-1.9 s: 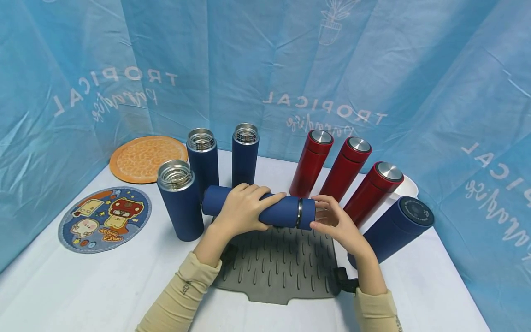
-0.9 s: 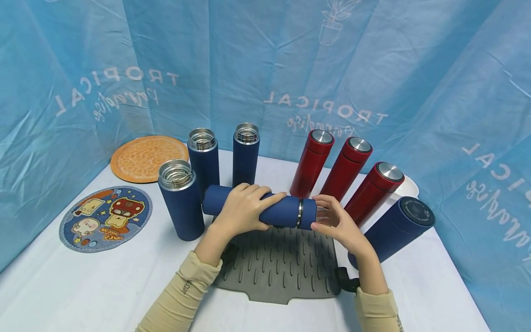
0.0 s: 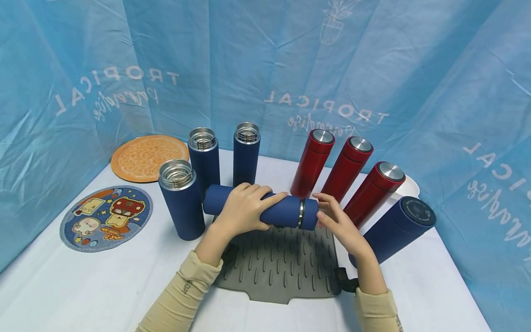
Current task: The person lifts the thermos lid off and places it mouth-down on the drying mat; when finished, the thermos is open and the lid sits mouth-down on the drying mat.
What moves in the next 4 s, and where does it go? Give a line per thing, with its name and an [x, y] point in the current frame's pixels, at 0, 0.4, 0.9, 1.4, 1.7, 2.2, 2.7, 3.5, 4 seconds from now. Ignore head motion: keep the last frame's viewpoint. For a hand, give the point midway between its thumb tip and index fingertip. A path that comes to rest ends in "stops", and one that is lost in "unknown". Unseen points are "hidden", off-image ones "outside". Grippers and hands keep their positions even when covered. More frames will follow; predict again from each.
blue thermos body: [253, 206] [253, 205] [253, 205] [257, 202] [266, 190] [274, 166] [277, 171] [279, 165] [279, 164]
blue thermos lid: [310, 215] [310, 214] [312, 216] [324, 209] [322, 211] [319, 213] [317, 214] stops
left hand: [274, 211] [274, 211] [274, 211] [274, 203] [273, 190] [271, 163] [275, 166] [274, 156] [273, 157]
right hand: [309, 206] [307, 210] [307, 206] [319, 201] [315, 204] [312, 206] [310, 208] stops

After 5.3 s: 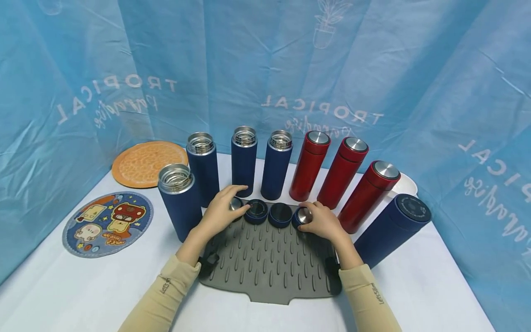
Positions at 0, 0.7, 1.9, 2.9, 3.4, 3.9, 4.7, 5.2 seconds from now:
glossy red thermos body: [307, 171] [307, 171] [314, 166] [302, 216] [299, 218] [299, 215] [303, 214] [304, 213]
glossy red steel-topped lid: [317, 141] [317, 141] [323, 138] [259, 201] [255, 204] stops
left hand: [244, 196] [242, 195] [244, 197] [249, 189] [253, 193] [250, 193] [251, 199] [251, 206]
right hand: [293, 216] [311, 161] [307, 157] [276, 209] [271, 212] [272, 210] [276, 210] [277, 210]

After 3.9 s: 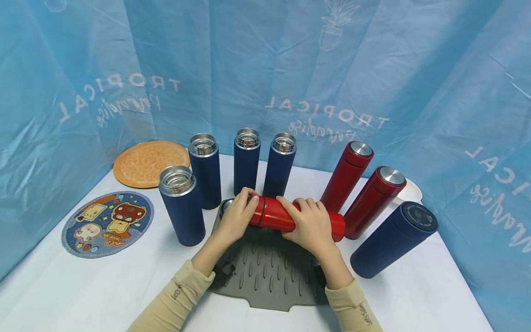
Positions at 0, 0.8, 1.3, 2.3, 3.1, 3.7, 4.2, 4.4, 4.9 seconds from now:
left hand: [252, 196] [252, 202] [253, 209] [251, 208] [251, 207] [252, 202] [252, 208] [251, 205] [249, 200]

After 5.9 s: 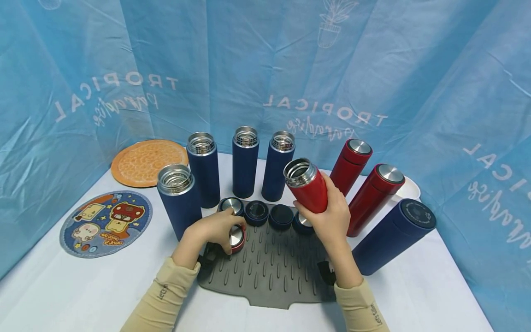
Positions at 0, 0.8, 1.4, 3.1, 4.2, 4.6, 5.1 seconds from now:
glossy red thermos body: [313, 191] [322, 176] [310, 173] [310, 168] stops
matte red thermos body: [344, 176] [344, 176] [344, 176] [342, 176] [312, 201] [311, 209] [309, 208]
matte red steel-topped lid: [358, 151] [358, 151] [358, 151] [357, 152] [277, 176] [260, 202] [255, 207]
left hand: [233, 241] [242, 216] [241, 213] [240, 215] [240, 212] [249, 200] [250, 205]
right hand: [303, 187] [316, 165] [304, 163] [341, 168] [289, 186] [277, 206] [273, 209]

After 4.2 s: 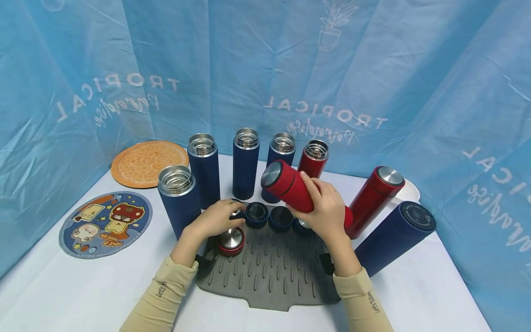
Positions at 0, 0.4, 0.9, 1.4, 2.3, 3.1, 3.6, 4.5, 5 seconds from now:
matte red thermos body: [314, 201] [311, 211] [308, 211] [308, 209] [312, 209] [310, 210] [312, 209] [321, 187] [335, 188]
matte red steel-topped lid: [277, 177] [261, 203] [255, 208] [253, 209] [256, 207] [254, 208] [256, 207] [261, 240] [264, 248]
left hand: [240, 213] [249, 201] [250, 206] [248, 200] [248, 200] [249, 196] [251, 206] [260, 240] [262, 248]
right hand: [290, 187] [277, 207] [273, 211] [272, 210] [276, 209] [275, 210] [277, 208] [310, 181] [325, 178]

